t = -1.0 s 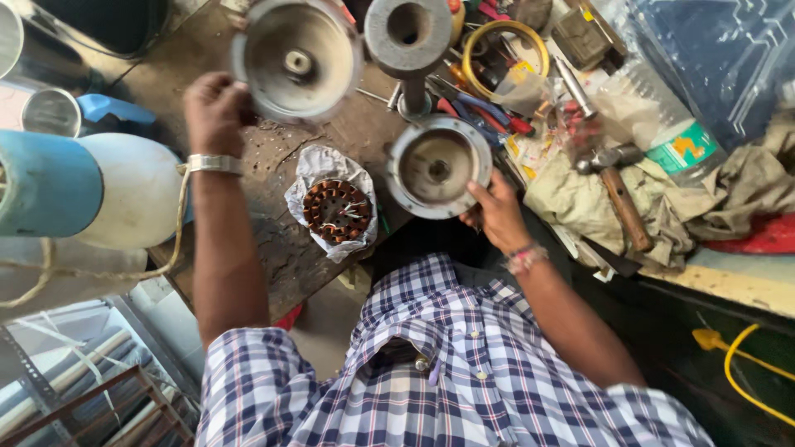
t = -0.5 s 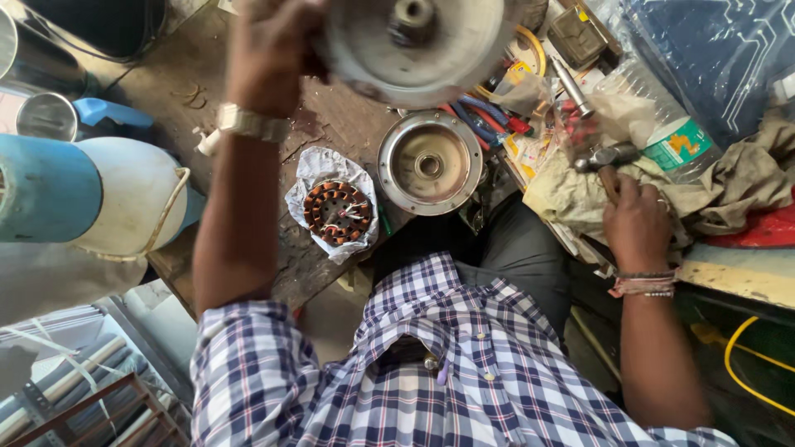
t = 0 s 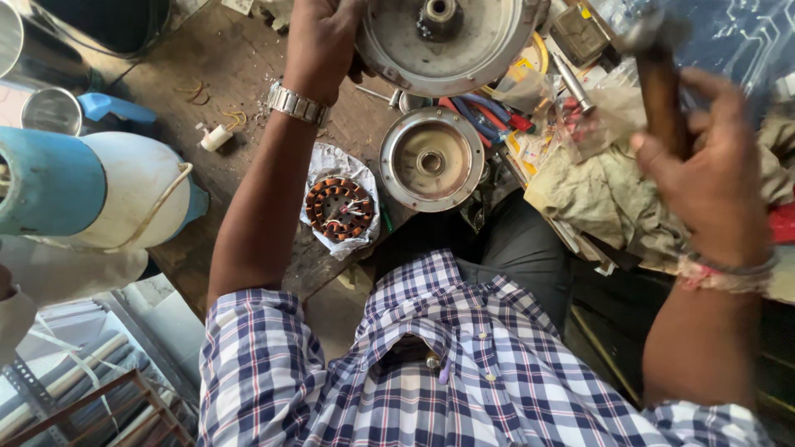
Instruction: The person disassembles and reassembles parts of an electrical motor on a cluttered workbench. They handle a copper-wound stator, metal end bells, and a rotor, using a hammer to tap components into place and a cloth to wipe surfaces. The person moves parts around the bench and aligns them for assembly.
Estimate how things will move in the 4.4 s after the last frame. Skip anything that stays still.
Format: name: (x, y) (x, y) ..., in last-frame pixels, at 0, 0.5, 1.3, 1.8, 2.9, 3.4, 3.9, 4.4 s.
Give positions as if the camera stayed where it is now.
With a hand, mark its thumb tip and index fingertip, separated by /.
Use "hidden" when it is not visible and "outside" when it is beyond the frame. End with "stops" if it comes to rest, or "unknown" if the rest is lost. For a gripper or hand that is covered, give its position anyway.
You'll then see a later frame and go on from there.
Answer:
large metal motor end bell with gold rim: (445, 22) (444, 36) (450, 32) (446, 42) (453, 30) (450, 30) (418, 68) (369, 60)
ball-peen hammer with wooden handle: (661, 93) (490, 22) (490, 23) (490, 23) hidden (602, 34) (710, 37) (507, 74)
left hand: outside/(372, 27) outside/(371, 31) outside/(370, 32) outside/(371, 38) outside/(371, 32) (391, 21)/(390, 8) (361, 73)/(362, 51) (275, 25)/(286, 18)
right hand: (645, 144)/(682, 91) (514, 48)/(513, 5) (544, 26)/(548, 17) (522, 38)/(526, 30) unknown

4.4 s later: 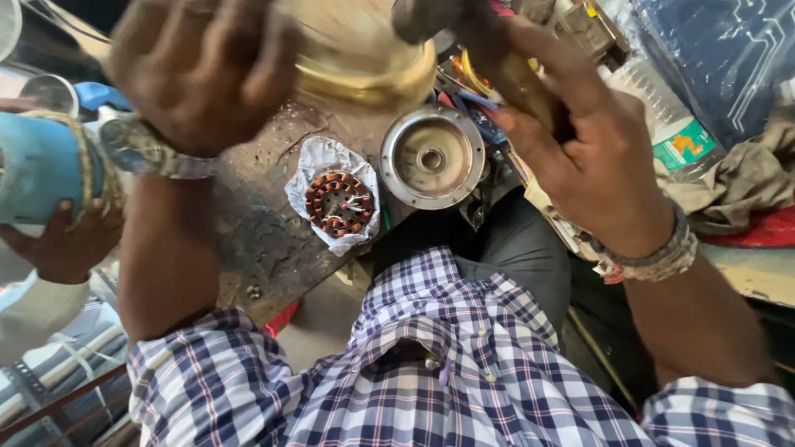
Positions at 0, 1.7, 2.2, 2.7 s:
large metal motor end bell with gold rim: (354, 52) (362, 71) stops
ball-peen hammer with wooden handle: (497, 62) (608, 171) stops
left hand: (253, 17)/(262, 9) (470, 263)/(456, 268) (457, 204)/(462, 185) (461, 204)/(475, 188)
right hand: (513, 113)/(552, 29) (483, 252)/(475, 230) unknown

